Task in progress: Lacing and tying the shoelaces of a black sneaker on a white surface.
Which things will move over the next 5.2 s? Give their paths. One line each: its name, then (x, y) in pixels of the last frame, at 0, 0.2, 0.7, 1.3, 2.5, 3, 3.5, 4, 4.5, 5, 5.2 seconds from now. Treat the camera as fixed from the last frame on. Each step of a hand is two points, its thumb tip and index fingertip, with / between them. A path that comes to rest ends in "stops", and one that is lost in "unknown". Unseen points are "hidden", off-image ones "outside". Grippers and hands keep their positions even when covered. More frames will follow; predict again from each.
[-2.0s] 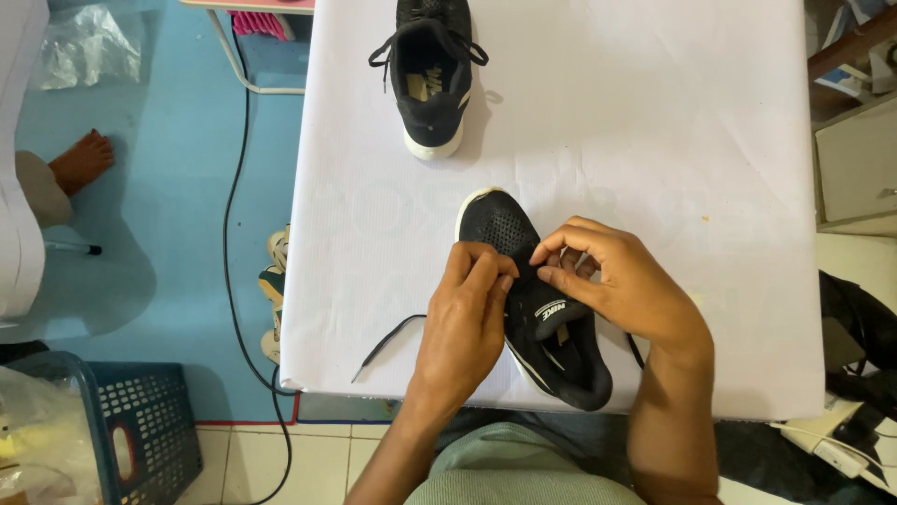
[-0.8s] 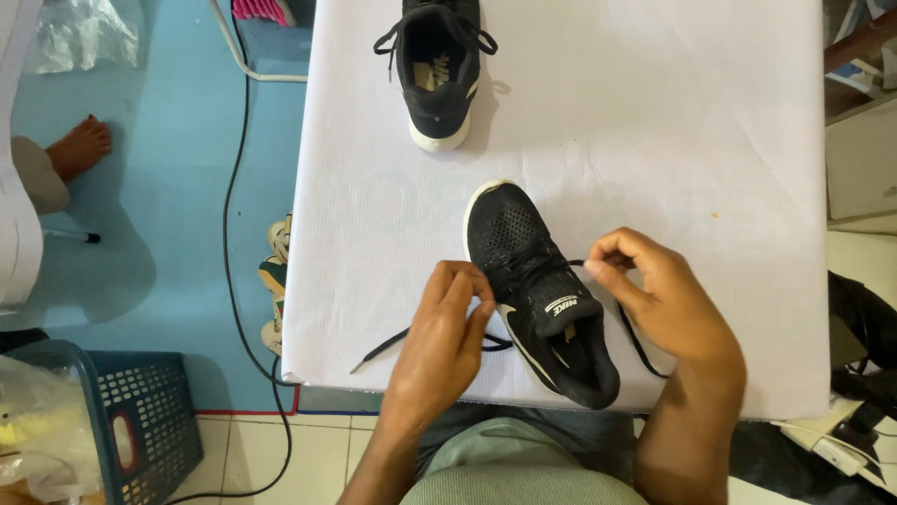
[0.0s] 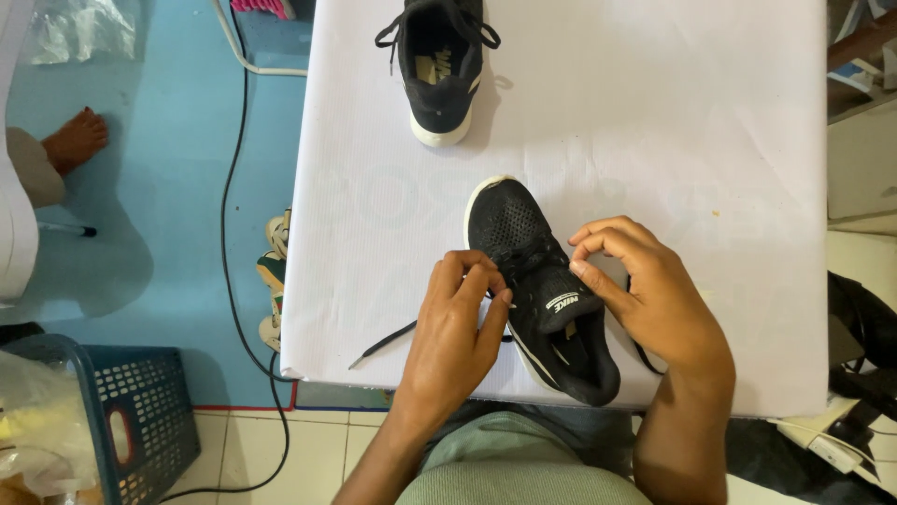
black Nike sneaker: (542, 290) (541, 292) (540, 298) (536, 301) (528, 302) stops
black shoelace: (534, 265) (535, 270) (534, 286) (537, 279) (531, 277) (525, 281) (529, 282) (531, 279) (538, 273) (527, 273) (526, 279)
left hand: (504, 292)/(501, 292) (491, 302)/(489, 307) (476, 311)/(483, 328) (507, 304)/(503, 308) (494, 293)/(491, 283) (444, 304)/(447, 309) (442, 308)/(447, 323) (487, 273)/(496, 262) (502, 275)/(513, 272) (489, 286)/(492, 265) (493, 308)/(485, 295)
right hand: (577, 265)/(573, 267) (591, 256)/(583, 265) (619, 271)/(603, 282) (594, 272)/(587, 260) (584, 291)/(579, 258) (606, 293)/(605, 291) (607, 295)/(612, 300) (585, 272)/(573, 253) (575, 270)/(565, 269) (579, 281)/(568, 251) (574, 294)/(570, 285)

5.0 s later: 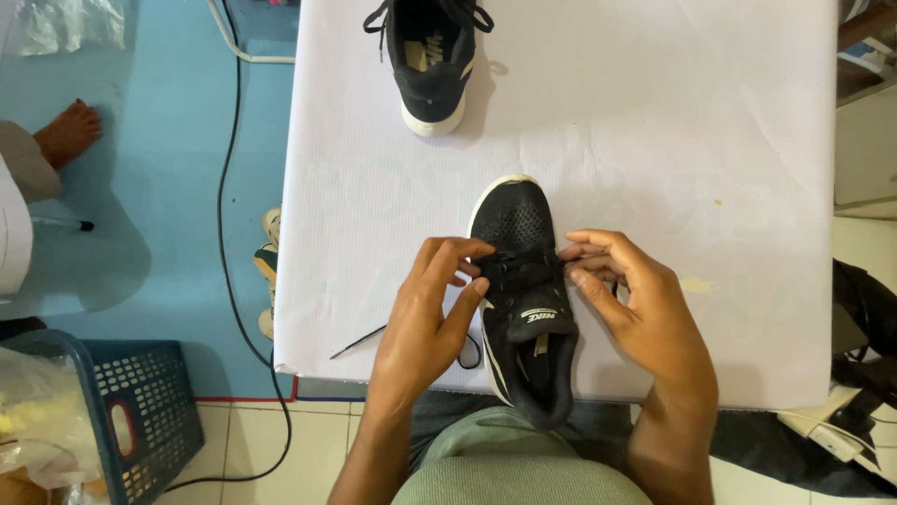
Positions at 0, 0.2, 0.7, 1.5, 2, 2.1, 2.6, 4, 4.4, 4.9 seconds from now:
black shoelace: (523, 268) (522, 274) (521, 275) (511, 272) (487, 285) (487, 284) (511, 273) (458, 266) (424, 265) (499, 268)
left hand: (484, 282)/(487, 260) (488, 304)/(480, 291) (430, 304)/(429, 314) (498, 303)/(502, 315) (408, 335)/(407, 352) (410, 351)/(420, 353) (506, 307)/(511, 315) (246, 367)/(322, 347) (252, 347)/(237, 319) (502, 279)/(514, 252)
right hand: (576, 276)/(566, 245) (571, 289)/(568, 280) (617, 287)/(610, 285) (496, 311)/(496, 299) (552, 252)/(548, 229) (550, 253)/(542, 224) (521, 279)/(510, 263) (579, 273)/(575, 263) (566, 262)/(557, 242) (565, 292)/(566, 292)

